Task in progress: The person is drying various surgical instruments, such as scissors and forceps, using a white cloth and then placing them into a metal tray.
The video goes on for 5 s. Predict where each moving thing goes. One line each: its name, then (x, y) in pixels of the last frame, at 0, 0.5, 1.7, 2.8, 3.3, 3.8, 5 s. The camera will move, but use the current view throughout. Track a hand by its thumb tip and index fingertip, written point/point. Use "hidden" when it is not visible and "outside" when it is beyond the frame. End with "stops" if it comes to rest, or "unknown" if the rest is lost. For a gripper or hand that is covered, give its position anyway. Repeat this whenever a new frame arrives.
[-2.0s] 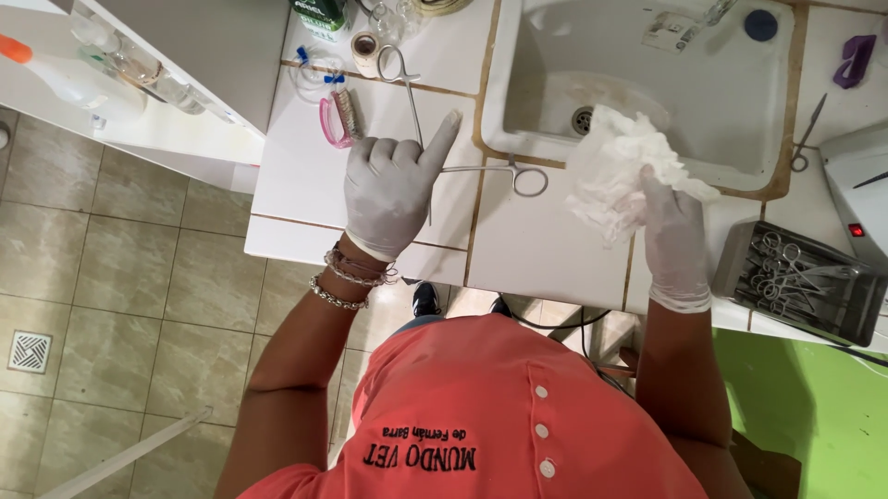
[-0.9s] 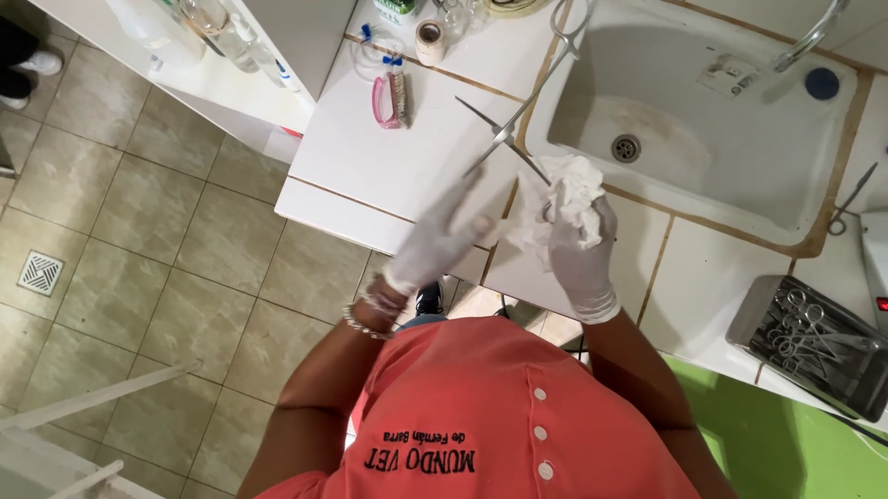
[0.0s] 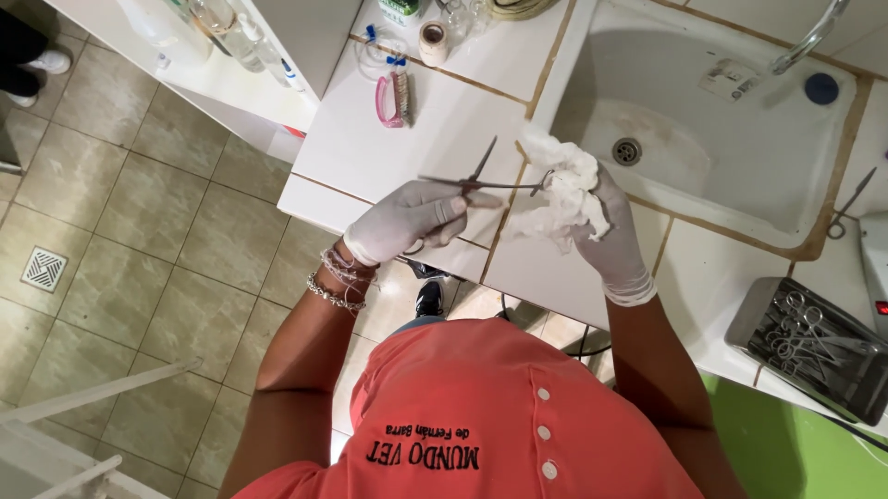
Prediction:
steel forceps: (470, 184) (463, 180) (443, 172) (417, 170) (401, 174) (383, 192) (314, 232)
crumpled white cloth: (561, 191) (549, 197) (517, 218) (492, 223) (503, 205) (482, 225) (484, 189)
left hand: (473, 196)/(455, 239) (459, 194)/(475, 197) (439, 188)/(456, 187) (323, 281)/(304, 257) (321, 349)/(320, 348) (371, 236)/(372, 184) (325, 238)/(353, 209)
right hand: (559, 197)/(564, 159) (551, 197)/(546, 177) (514, 223)/(513, 194) (488, 229)/(488, 189) (504, 209)/(498, 187) (476, 220)/(477, 184) (482, 189)/(465, 192)

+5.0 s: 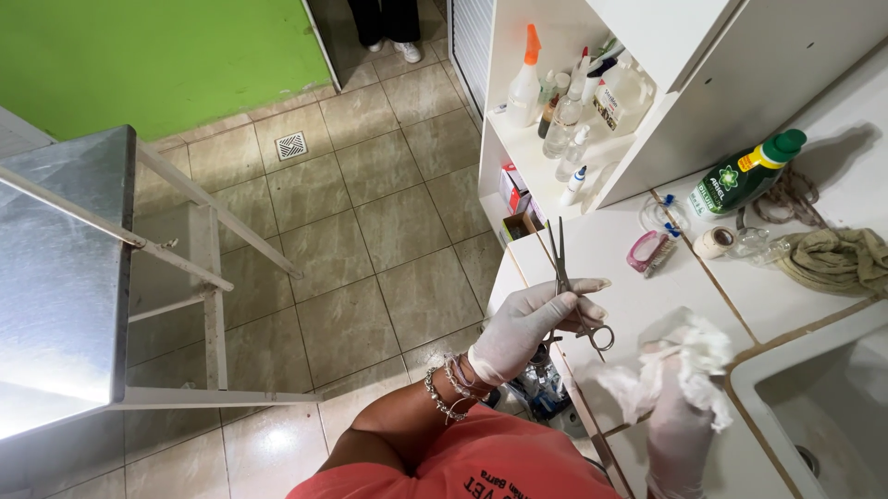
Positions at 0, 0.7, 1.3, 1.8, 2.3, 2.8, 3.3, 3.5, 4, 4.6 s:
steel forceps: (563, 284) (600, 334) (606, 336) (600, 335) (599, 334) (583, 320) (577, 319) (584, 326) (555, 322) (516, 284)
crumpled white cloth: (676, 367) (639, 339) (655, 337) (652, 340) (651, 337) (671, 339) (665, 366) (643, 356) (659, 373) (680, 375)
left hand: (573, 295)/(600, 294) (600, 350)/(590, 373) (613, 355)/(608, 380) (608, 353)/(602, 379) (606, 351)/(602, 378) (597, 339)/(615, 337) (595, 343)/(612, 320) (608, 369)/(617, 320) (570, 332)/(578, 332) (533, 295)/(546, 279)
right hand: (674, 366)/(655, 356) (644, 359)/(637, 351) (654, 347)/(642, 318) (650, 347)/(639, 318) (648, 347)/(625, 357) (672, 354)/(668, 334) (668, 364)/(645, 351) (633, 376)/(630, 352) (655, 380)/(674, 362) (671, 383)/(702, 381)

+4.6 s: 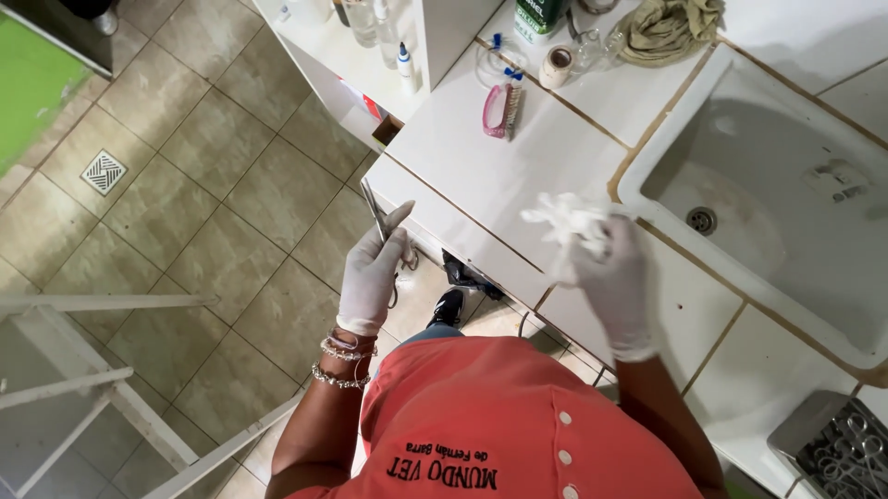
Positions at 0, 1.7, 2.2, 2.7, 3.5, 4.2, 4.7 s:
steel forceps: (382, 230) (440, 158) (403, 182) (403, 194) (440, 185) (495, 164) (506, 157)
crumpled white cloth: (573, 229) (477, 172) (474, 62) (445, 129) (587, 143) (537, 228) (725, 293)
pink scrub brush: (502, 111) (455, 119) (413, 144) (412, 155) (447, 152) (505, 138) (517, 140)
left hand: (403, 231)/(409, 206) (448, 164)/(447, 151) (414, 191)/(407, 181) (412, 200)/(407, 187) (439, 191)/(439, 178) (483, 161)/(485, 161) (491, 162)/(501, 149)
right hand: (568, 242)/(594, 223) (458, 196)/(461, 184) (445, 86)/(451, 60) (436, 157)/(418, 142) (556, 144)/(576, 120) (515, 242)/(529, 213) (673, 293)/(707, 273)

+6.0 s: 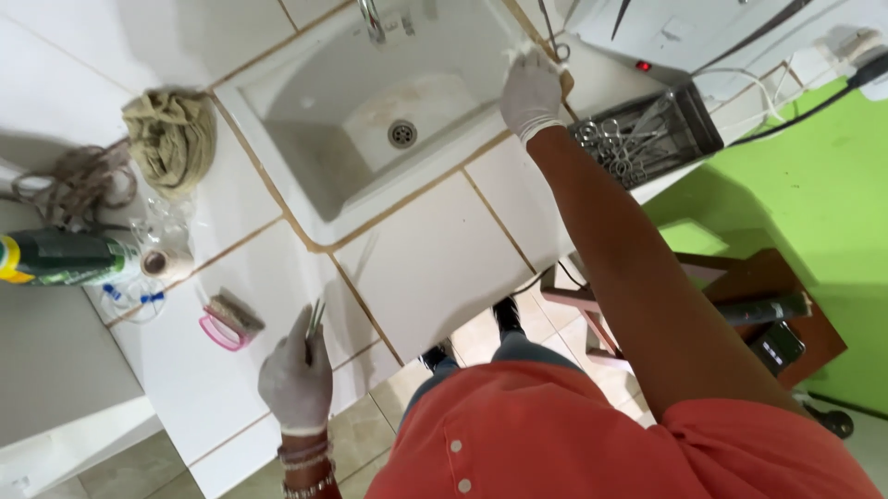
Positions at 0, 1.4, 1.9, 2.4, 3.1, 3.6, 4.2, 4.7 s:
steel forceps: (311, 337) (281, 346) (301, 344) (415, 303) (546, 160) (574, 151) (575, 131) (595, 121)
crumpled white cloth: (524, 58) (488, 173) (404, 257) (479, 234) (577, 216) (531, 189) (478, 159) (495, 126)
metal instrument tray: (647, 139) (647, 139) (647, 139) (647, 139) (616, 140) (644, 134) (644, 126) (665, 120)
left hand: (315, 326)/(307, 308) (292, 338)/(282, 320) (316, 333)/(305, 326) (428, 297)/(418, 275) (586, 172)/(558, 172) (610, 165)/(589, 169) (624, 149)/(588, 162) (656, 127)/(613, 142)
right hand: (520, 86)/(525, 52) (468, 189)/(480, 160) (392, 290)/(365, 269) (465, 263)/(446, 240) (547, 249)/(556, 252) (526, 238)/(534, 243) (494, 216)/(491, 202) (443, 218)/(428, 189)

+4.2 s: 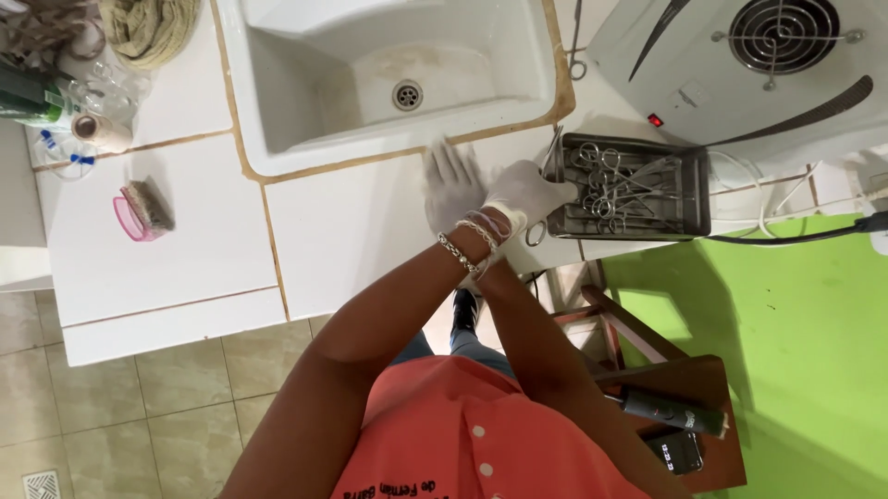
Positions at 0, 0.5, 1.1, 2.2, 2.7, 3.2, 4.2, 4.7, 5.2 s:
steel forceps: (547, 164) (553, 161) (553, 163) (157, 331) (90, 347) outside outside outside (196, 484)
crumpled white cloth: (444, 152) (476, 126) (444, 225) (276, 183) (186, 242) (262, 238) (283, 342) stops
metal instrument tray: (627, 187) (632, 189) (629, 186) (600, 200) stops
left hand: (583, 203)/(552, 201) (603, 193)/(568, 191) (569, 182)/(561, 151) (169, 316)/(189, 323) (86, 339)/(122, 336) outside outside outside outside
right hand: (437, 216)/(440, 201) (388, 199)/(382, 164) (426, 259)/(420, 237) (266, 220)/(251, 184) (190, 210)/(170, 206) (281, 254)/(244, 241) (317, 331)/(318, 330) outside outside

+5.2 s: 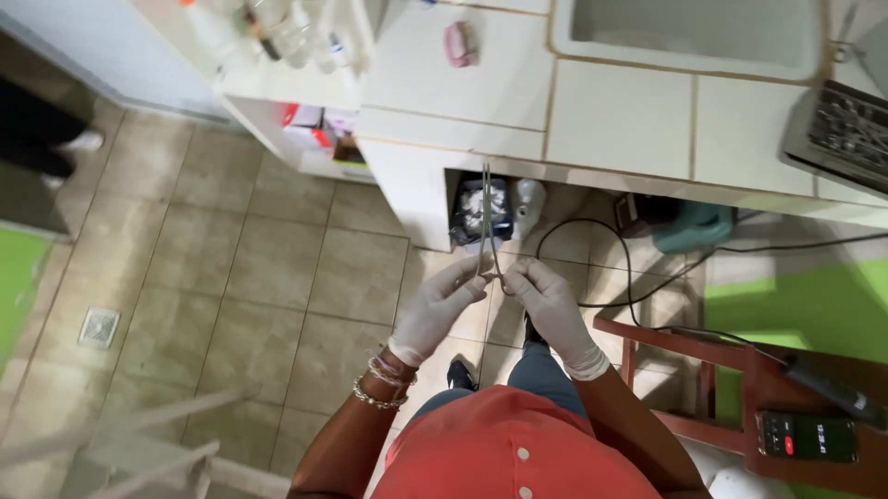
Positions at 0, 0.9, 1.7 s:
steel forceps: (487, 215) (853, 162) (860, 145)
left hand: (481, 274)/(485, 252) (710, 128)/(709, 141) (562, 97)/(665, 144)
right hand: (507, 274)/(502, 282) (852, 165)/(842, 168) (835, 162)/(826, 196)

